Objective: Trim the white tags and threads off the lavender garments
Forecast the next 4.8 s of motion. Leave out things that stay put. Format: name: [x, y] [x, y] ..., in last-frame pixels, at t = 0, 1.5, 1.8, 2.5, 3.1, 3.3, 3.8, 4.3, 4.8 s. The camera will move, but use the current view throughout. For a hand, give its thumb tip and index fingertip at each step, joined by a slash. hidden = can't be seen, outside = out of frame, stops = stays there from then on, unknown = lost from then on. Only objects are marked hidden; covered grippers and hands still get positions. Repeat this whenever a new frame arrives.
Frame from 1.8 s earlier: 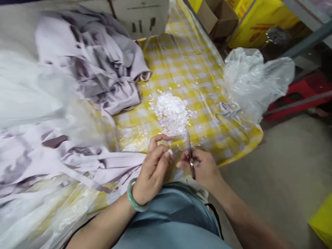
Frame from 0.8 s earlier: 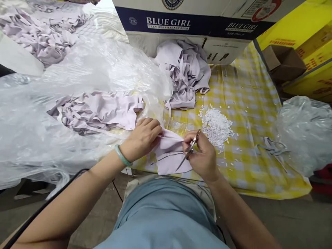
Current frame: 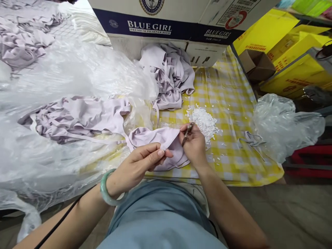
metal scissors: [188, 131] [199, 148] [199, 149] [218, 157] hidden hidden [278, 107] [183, 17] [178, 132]
lavender garment: [162, 145] [166, 138] [166, 138] [170, 138] [224, 130] hidden [189, 155] [152, 33] [150, 56]
left hand: [165, 150]/[172, 156] [194, 135]/[196, 147] [196, 137]/[197, 149] [208, 142]/[210, 155] [160, 129]/[162, 130] [113, 84]/[108, 83] [195, 136]/[196, 92] [153, 51]/[148, 31] [132, 139]/[127, 149]
right hand: [180, 133]/[182, 130] [188, 155]/[202, 159] [188, 154]/[200, 159] [201, 154]/[201, 151] [302, 64]/[327, 75] unknown

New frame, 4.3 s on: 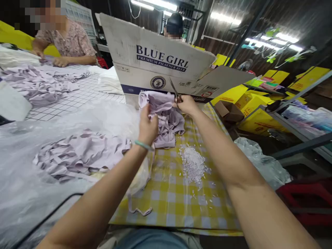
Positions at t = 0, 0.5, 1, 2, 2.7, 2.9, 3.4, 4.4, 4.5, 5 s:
metal scissors: [176, 95] [174, 172] [164, 176] [169, 173] [190, 186] [185, 179] [198, 178] [195, 175] [195, 174] [191, 171]
lavender garment: [159, 105] [156, 116] [156, 116] hidden hidden hidden hidden hidden hidden hidden
lavender garment: [93, 149] [93, 149] [109, 170] [159, 194] [169, 187] [168, 189] [174, 184] [168, 186] [168, 185] [166, 189]
left hand: [159, 114]/[156, 104] [133, 180]/[127, 190] [137, 170]/[136, 174] [162, 165]/[166, 171] [182, 179]/[186, 192] [179, 173]/[181, 188] [193, 200]/[195, 211] [187, 197]/[194, 202] [187, 198]/[194, 201] [182, 182]/[189, 184]
right hand: [176, 100]/[177, 100] [160, 180]/[163, 181] [144, 181]/[148, 160] [162, 175]/[159, 179] [177, 186]/[175, 183] [173, 186]/[171, 184] [191, 176]/[185, 172] [188, 171]/[179, 173] [190, 172]/[179, 172] [188, 170]/[178, 170]

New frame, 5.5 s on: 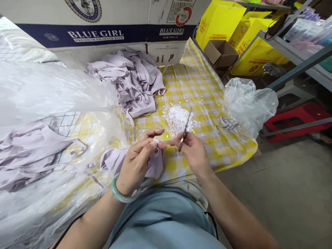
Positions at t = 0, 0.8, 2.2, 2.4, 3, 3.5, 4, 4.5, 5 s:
metal scissors: [184, 133] [180, 149] [178, 155] [180, 154] [204, 147] [181, 150] [153, 138] [140, 142] [159, 158]
lavender garment: [124, 163] [129, 158] [137, 153] [139, 152] [141, 152] [141, 163] [131, 169] [136, 176] [138, 174]
left hand: [155, 141]/[166, 149] [162, 138]/[168, 150] [171, 145]/[173, 158] [175, 144]/[177, 156] [188, 146]/[191, 157] [106, 176]/[110, 170] [117, 182]/[121, 189] [129, 164]/[139, 169] [137, 150]/[145, 160]
right hand: [171, 139]/[175, 137] [168, 160]/[175, 154] [169, 166]/[185, 166] [173, 163]/[189, 165] [190, 154]/[193, 152] [169, 156]/[175, 149] [137, 162]/[144, 155] [128, 158]/[133, 154] [147, 172]/[161, 166]

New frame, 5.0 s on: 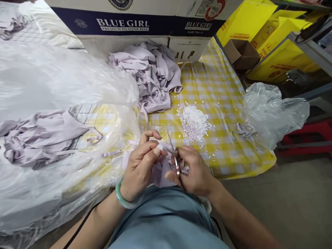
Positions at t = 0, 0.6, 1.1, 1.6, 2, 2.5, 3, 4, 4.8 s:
metal scissors: [176, 158] [174, 152] [165, 131] [177, 158] [175, 162] [175, 161] [179, 161] [206, 152] [198, 68]
lavender garment: [158, 172] [163, 172] [167, 167] [165, 165] [166, 163] [166, 161] [168, 159] [149, 155] [162, 90]
left hand: [158, 147]/[165, 158] [164, 154]/[172, 157] [163, 149]/[172, 155] [163, 149]/[169, 160] [163, 152]/[170, 164] [167, 154]/[173, 166] [171, 154]/[176, 164] [129, 128]/[134, 141] [152, 87]/[168, 81]
right hand: [164, 170]/[177, 166] [164, 159]/[171, 151] [154, 151]/[159, 144] [168, 176]/[183, 169] [166, 179]/[182, 173] [165, 178]/[183, 173] [171, 175]/[188, 174] [191, 159]/[198, 148] [164, 84]/[179, 83]

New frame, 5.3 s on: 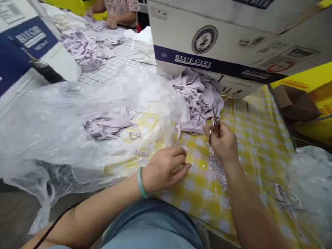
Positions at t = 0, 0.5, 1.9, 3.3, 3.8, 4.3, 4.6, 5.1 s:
metal scissors: [215, 124] [174, 169] [256, 204] [223, 189] [231, 202] [228, 196] [209, 201] [167, 180]
lavender garment: hidden hidden hidden hidden [187, 180] [176, 170] [177, 172] [182, 182]
bunch of lavender garments: [108, 124] [80, 124] [155, 146] [132, 132] stops
left hand: [188, 161]/[184, 164] [117, 110]/[113, 108] [181, 178]/[181, 176] unknown
right hand: [204, 126]/[210, 129] [168, 175]/[175, 167] [245, 209]/[251, 203] [207, 189]/[217, 186] [215, 198]/[223, 198] [214, 192]/[222, 192] [197, 198]/[207, 195] [165, 182]/[170, 179]

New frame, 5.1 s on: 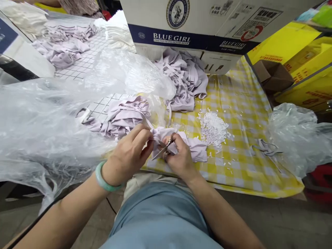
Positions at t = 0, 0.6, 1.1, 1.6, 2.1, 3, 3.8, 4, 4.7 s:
metal scissors: [165, 148] [198, 149] [200, 151] [215, 151] [214, 153] [215, 154] [224, 158] [240, 157] [212, 155]
lavender garment: [179, 144] [172, 143] [196, 143] [203, 144] [193, 136] [194, 137] [197, 137] [194, 138] [190, 136]
left hand: [150, 141]/[153, 143] [181, 152]/[183, 160] [198, 142]/[198, 152] [207, 133]/[208, 144] [210, 137]/[211, 147] [212, 141]/[214, 151] [221, 141]/[219, 152] [224, 143]/[223, 155] [212, 142]/[210, 155]
right hand: [165, 151]/[168, 145] [185, 144]/[188, 145] [184, 148]/[186, 145] [203, 153]/[208, 155] [205, 160]/[217, 164] [207, 159]/[218, 166] [215, 156]/[225, 167] [220, 155]/[218, 153] [202, 166]/[213, 165]

